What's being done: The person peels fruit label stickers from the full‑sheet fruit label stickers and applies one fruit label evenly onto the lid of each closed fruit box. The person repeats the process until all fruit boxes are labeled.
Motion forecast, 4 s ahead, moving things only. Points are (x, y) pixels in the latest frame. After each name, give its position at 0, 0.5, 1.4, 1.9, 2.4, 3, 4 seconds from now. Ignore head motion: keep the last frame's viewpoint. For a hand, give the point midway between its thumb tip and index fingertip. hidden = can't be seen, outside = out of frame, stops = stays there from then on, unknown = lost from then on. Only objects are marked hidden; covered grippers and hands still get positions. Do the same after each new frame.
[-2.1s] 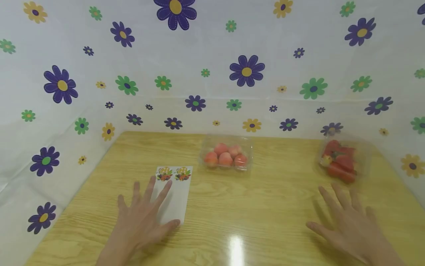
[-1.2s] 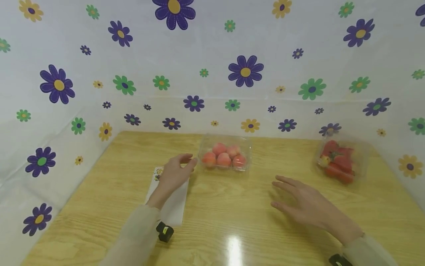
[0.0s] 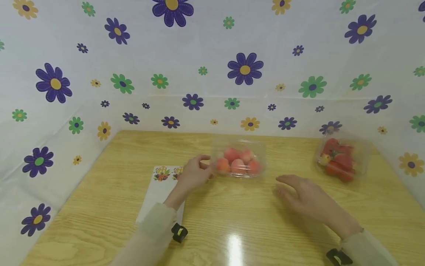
clear plastic box of peaches: (239, 160) (243, 170) (248, 177) (250, 180) (251, 184) stops
left hand: (207, 159) (212, 168) (217, 172) (218, 176) (219, 180) stops
right hand: (266, 181) (267, 172) (265, 174) (266, 178) (268, 183) stops

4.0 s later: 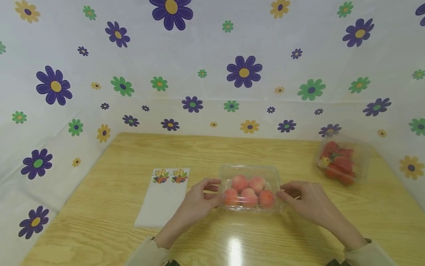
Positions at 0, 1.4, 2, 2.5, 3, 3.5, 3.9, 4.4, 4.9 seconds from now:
white sticker backing sheet: (163, 196) (163, 196) (163, 197) (165, 199) (167, 199) (176, 196) (175, 192) (179, 194) (186, 203)
colorful fruit label sticker: (180, 176) (180, 176) (179, 176) (179, 178) (179, 178) (184, 173) (187, 169) (194, 171) (203, 181)
left hand: (216, 185) (158, 167) (155, 171) (157, 176) (158, 179) (162, 171) (165, 163) (171, 160) (178, 169)
right hand: (267, 188) (268, 179) (266, 179) (266, 180) (264, 182) (264, 183) (265, 182) (257, 182) (227, 179)

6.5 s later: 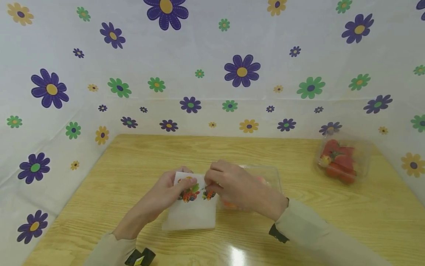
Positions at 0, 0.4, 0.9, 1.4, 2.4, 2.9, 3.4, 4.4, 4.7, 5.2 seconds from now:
white sticker backing sheet: (193, 202) (192, 200) (189, 198) (183, 194) (179, 202) (181, 202) (181, 196) (182, 193) (183, 189) (180, 186)
colorful fruit label sticker: (210, 191) (210, 190) (208, 188) (206, 188) (205, 189) (206, 189) (204, 189) (212, 187) (214, 187) (241, 174)
left hand: (191, 177) (189, 175) (182, 173) (180, 172) (180, 173) (179, 174) (175, 172) (172, 171) (170, 169) (166, 168)
right hand: (202, 185) (204, 183) (207, 181) (207, 183) (207, 181) (207, 180) (207, 183) (209, 187) (212, 185) (236, 166)

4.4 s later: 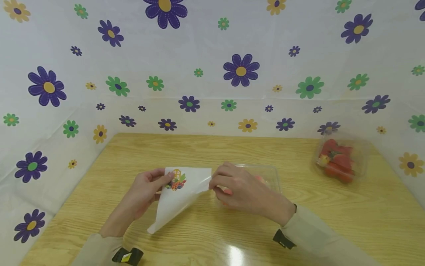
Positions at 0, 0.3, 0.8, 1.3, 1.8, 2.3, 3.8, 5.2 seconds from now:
white sticker backing sheet: (181, 192) (182, 189) (178, 185) (173, 185) stops
colorful fruit label sticker: (210, 187) (213, 186) (239, 173) (249, 178) (250, 179) (248, 180) (247, 184) (248, 184)
left hand: (170, 171) (168, 168) (164, 167) (158, 168) (158, 166) (167, 164) (174, 172) (179, 175)
right hand: (207, 187) (210, 184) (235, 166) (242, 169) (240, 168) (238, 168) (237, 172) (240, 174)

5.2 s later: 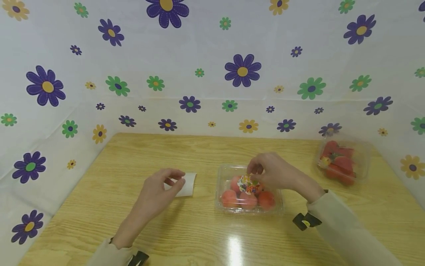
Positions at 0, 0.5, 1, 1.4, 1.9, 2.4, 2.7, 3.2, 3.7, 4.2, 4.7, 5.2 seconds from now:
clear plastic box of peaches: (249, 190) (249, 190) (249, 190) (249, 190) (249, 190) (249, 190) (249, 190) (249, 190) (249, 190) (249, 190) (251, 192) (257, 173)
colorful fruit label sticker: (249, 185) (249, 185) (250, 185) (251, 186) (250, 186) (249, 186) (249, 186) (248, 185) (249, 186) (250, 187) (251, 187) (255, 167)
left hand: (180, 175) (188, 178) (193, 182) (202, 189) (202, 192) (200, 194) (200, 195) (200, 196) (199, 198) (198, 199) (197, 201) (181, 195)
right hand: (242, 175) (247, 181) (244, 185) (246, 193) (246, 191) (245, 194) (247, 196) (236, 193) (239, 198) (246, 203) (249, 203) (253, 182)

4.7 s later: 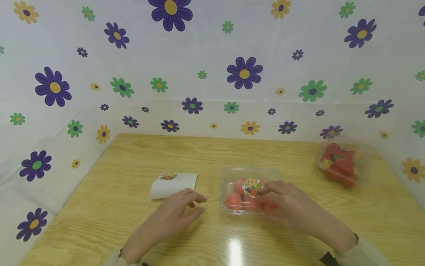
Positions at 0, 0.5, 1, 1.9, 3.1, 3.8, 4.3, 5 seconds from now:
clear plastic box of peaches: (252, 193) (258, 174) (255, 157) (252, 150) stops
colorful fruit label sticker: (252, 188) (257, 168) (254, 151) (252, 144) stops
clear plastic box of strawberries: (341, 163) (341, 163) (341, 163) (341, 163) (344, 170) (335, 178) (324, 188) (297, 203)
left hand: (198, 201) (183, 195) (164, 192) (166, 190) (165, 184) (168, 187) (180, 191) (197, 198)
right hand: (250, 203) (254, 183) (251, 165) (257, 153) (315, 173) (321, 188) (318, 205) (291, 216)

